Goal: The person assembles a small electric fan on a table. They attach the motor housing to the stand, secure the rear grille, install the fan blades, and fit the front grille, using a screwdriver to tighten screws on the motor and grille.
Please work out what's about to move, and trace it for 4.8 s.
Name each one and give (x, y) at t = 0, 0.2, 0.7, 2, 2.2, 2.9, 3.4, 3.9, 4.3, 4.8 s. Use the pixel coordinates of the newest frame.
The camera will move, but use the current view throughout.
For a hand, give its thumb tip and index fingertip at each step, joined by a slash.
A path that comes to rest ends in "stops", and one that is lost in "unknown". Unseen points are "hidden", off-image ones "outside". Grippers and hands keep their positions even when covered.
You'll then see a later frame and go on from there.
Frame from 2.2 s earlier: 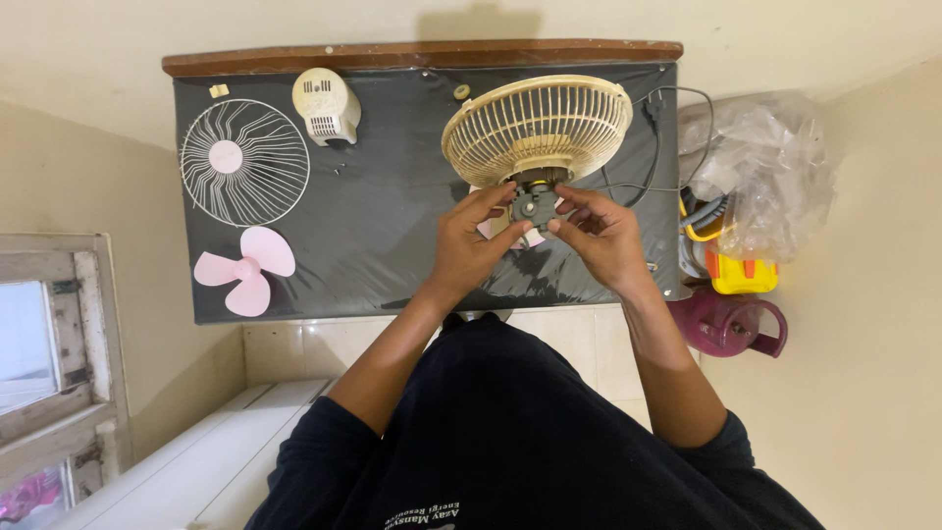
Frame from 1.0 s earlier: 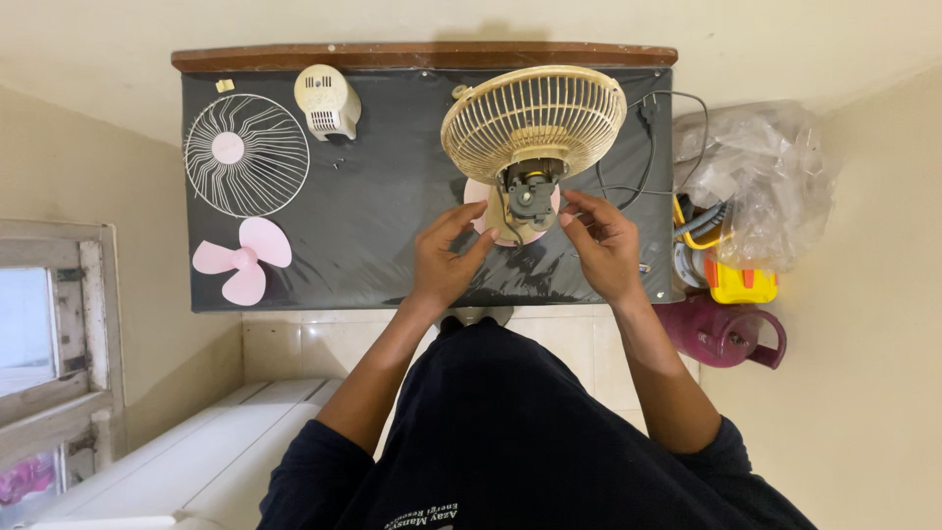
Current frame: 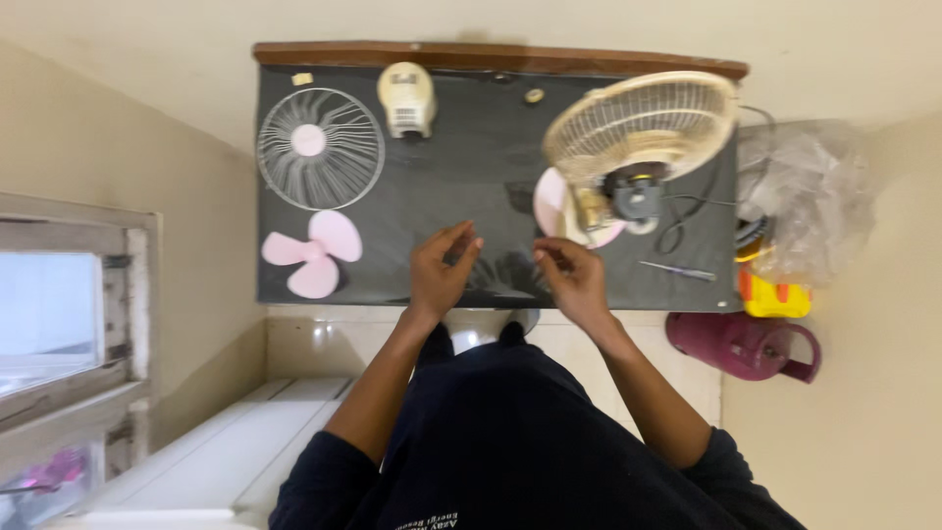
small metal screw: (420, 153) (420, 153) (420, 153) (424, 161) (430, 168) (478, 204) (565, 235) (629, 230) (638, 225) (646, 214)
left hand: (479, 241)/(473, 220) (424, 226)/(419, 207) (396, 174)/(393, 162) (405, 146)/(409, 142) (407, 149)/(411, 147) (453, 197)/(455, 199) (566, 237)/(565, 242) (657, 241)/(658, 238) (666, 231)/(665, 229) (661, 224)/(653, 191)
right hand: (539, 255)/(536, 245) (492, 229)/(493, 220) (434, 178)/(435, 171) (414, 151)/(413, 146) (416, 159)/(416, 155) (470, 205)/(467, 199) (577, 246)/(574, 236) (662, 243)/(657, 233) (673, 234)/(668, 226) (685, 219)/(681, 212)

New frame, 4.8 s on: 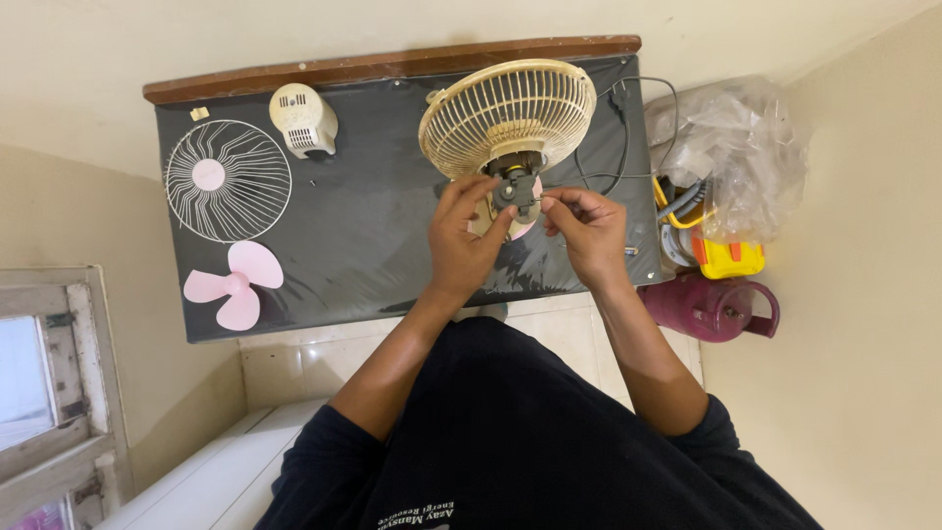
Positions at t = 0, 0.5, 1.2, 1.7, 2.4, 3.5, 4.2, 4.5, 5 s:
small metal screw: (537, 200) (526, 184) (496, 184) hidden hidden hidden hidden hidden hidden
left hand: (513, 212)/(496, 181) (505, 214)/(488, 181) (464, 188)/(442, 148) (466, 191)/(446, 146) stops
right hand: (547, 202)/(544, 195) (532, 188)/(531, 184) (505, 187)/(505, 181) (501, 193)/(503, 189) (500, 185)/(497, 182) (496, 185)/(498, 182) (489, 183)/(498, 180) (486, 181)/(499, 181) (588, 169)/(589, 165)

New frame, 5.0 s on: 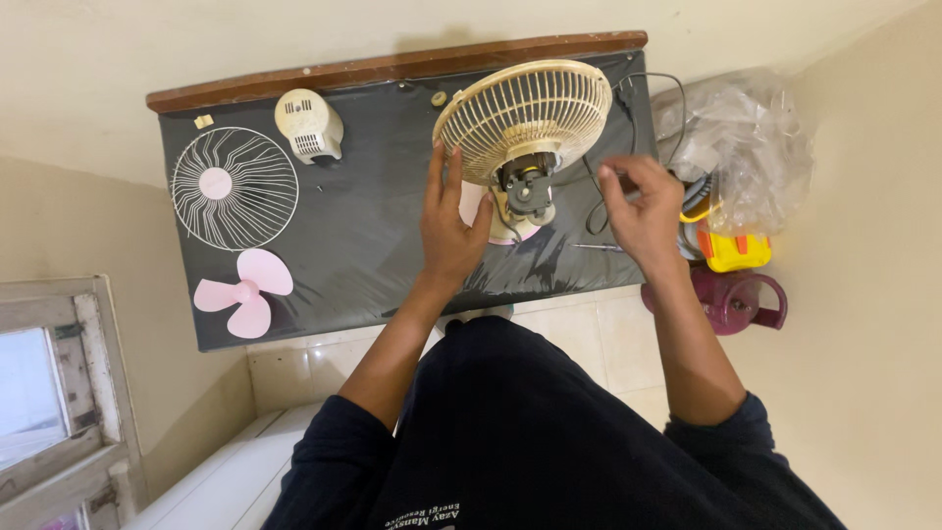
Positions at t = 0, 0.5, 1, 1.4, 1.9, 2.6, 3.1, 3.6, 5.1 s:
blue-handled screwdriver: (603, 247) (611, 246) (623, 210) (581, 179) (547, 177) (538, 177) (520, 169) (535, 153) (535, 152)
right hand: (603, 171)/(604, 166) (623, 253)/(616, 242) (621, 227)/(625, 212) (592, 187)/(588, 175) (572, 180)/(562, 170) (574, 179)/(555, 168) (525, 163)/(542, 145) (532, 147)/(554, 122) (527, 155)/(554, 130)

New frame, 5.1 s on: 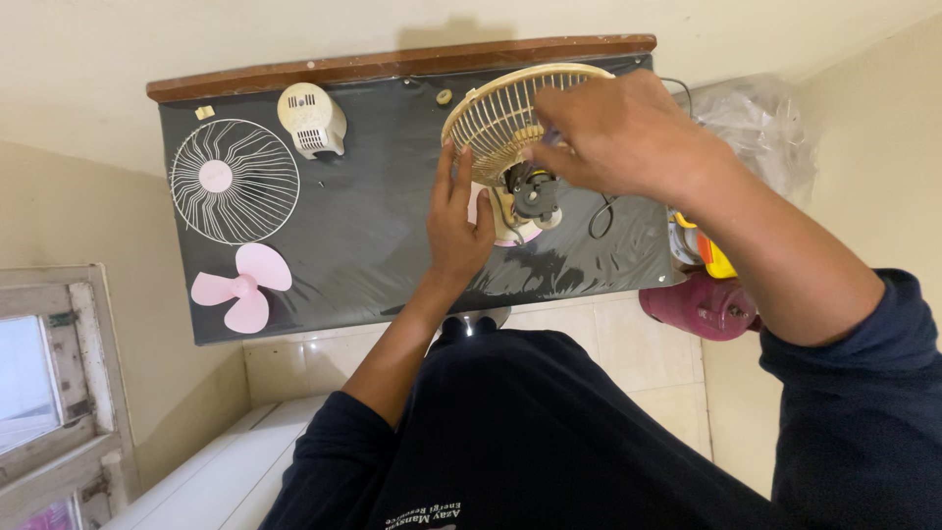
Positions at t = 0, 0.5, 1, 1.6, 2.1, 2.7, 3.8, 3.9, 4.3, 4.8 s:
blue-handled screwdriver: (545, 149) (544, 151) (553, 159) (605, 200) (591, 262) (578, 260) (565, 263) stops
left hand: (483, 191)/(466, 144) (483, 190)/(465, 142) (484, 192)/(467, 144) (499, 210)/(491, 181) (496, 217)/(487, 179) (467, 244)/(448, 211) (296, 235)/(288, 216) (292, 224)/(286, 207) (295, 197)/(296, 183) (298, 194)/(302, 189)
right hand: (535, 153)/(562, 128) (534, 165)/(553, 144) (555, 154)/(574, 139) (630, 223)/(631, 204) (604, 270)/(603, 257) (591, 272)/(590, 250) (350, 226)/(346, 216) (337, 213)/(332, 204) (312, 193)/(307, 187) (308, 193)/(305, 187)

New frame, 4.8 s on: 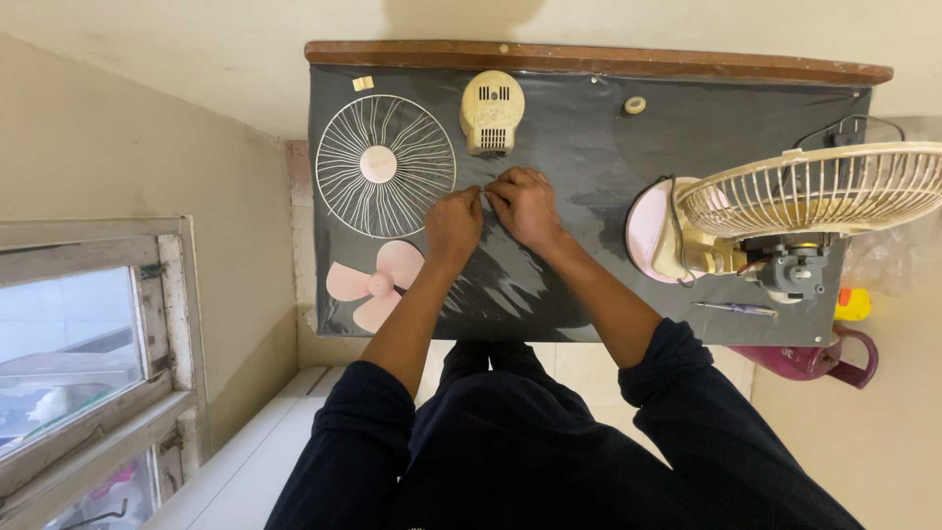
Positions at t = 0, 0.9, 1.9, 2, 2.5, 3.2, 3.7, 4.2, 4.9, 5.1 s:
small metal screw: (483, 190) (485, 200) (609, 246) (640, 253) (766, 265) (770, 247) (772, 250) (781, 255) (766, 251) (763, 246)
left hand: (476, 194)/(478, 188) (483, 203)/(483, 195) (624, 271)/(629, 260) (661, 278)/(663, 269) (824, 300)/(819, 288) (819, 304)/(821, 263) (807, 291)/(801, 250) stops
right hand: (490, 195)/(488, 188) (489, 200)/(489, 200) (644, 286)/(649, 274) (683, 298)/(691, 289) (874, 330)/(881, 314) (843, 291)/(844, 277) (846, 293)/(845, 276) (863, 301)/(860, 286) (838, 289)/(846, 285) (833, 285)/(846, 283)

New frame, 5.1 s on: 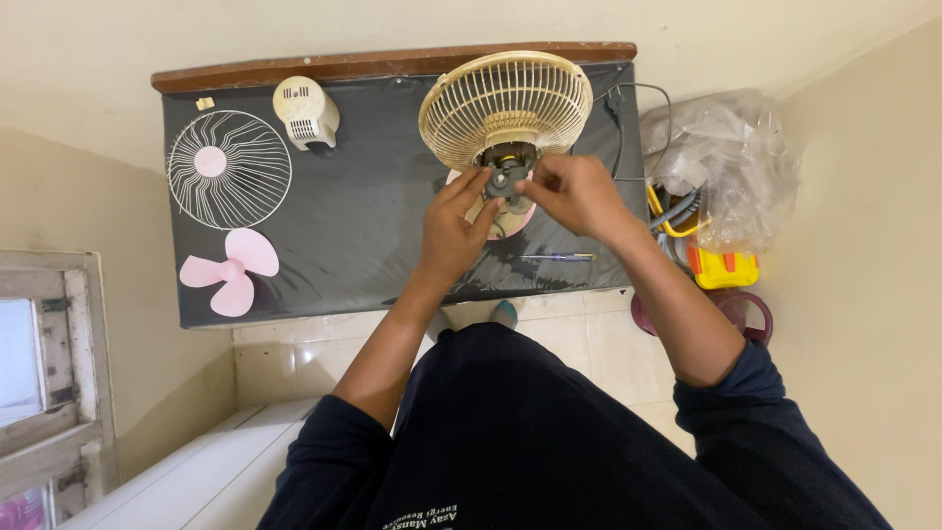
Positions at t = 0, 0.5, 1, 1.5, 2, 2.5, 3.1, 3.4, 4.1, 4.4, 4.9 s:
blue-handled screwdriver: (559, 256) (559, 256) (559, 256) (559, 255) (612, 171) (578, 174) (577, 170) (576, 172) (555, 166) (562, 163) (546, 172)
right hand: (519, 191)/(535, 190) (522, 195)/(522, 188) (556, 218)/(553, 212) (573, 264)/(571, 251) (644, 180)/(630, 163) (607, 177)/(588, 166) (603, 172)/(588, 161) (604, 176)/(589, 165) (578, 161)/(565, 154) (586, 157)/(565, 149) (581, 163)/(579, 164)

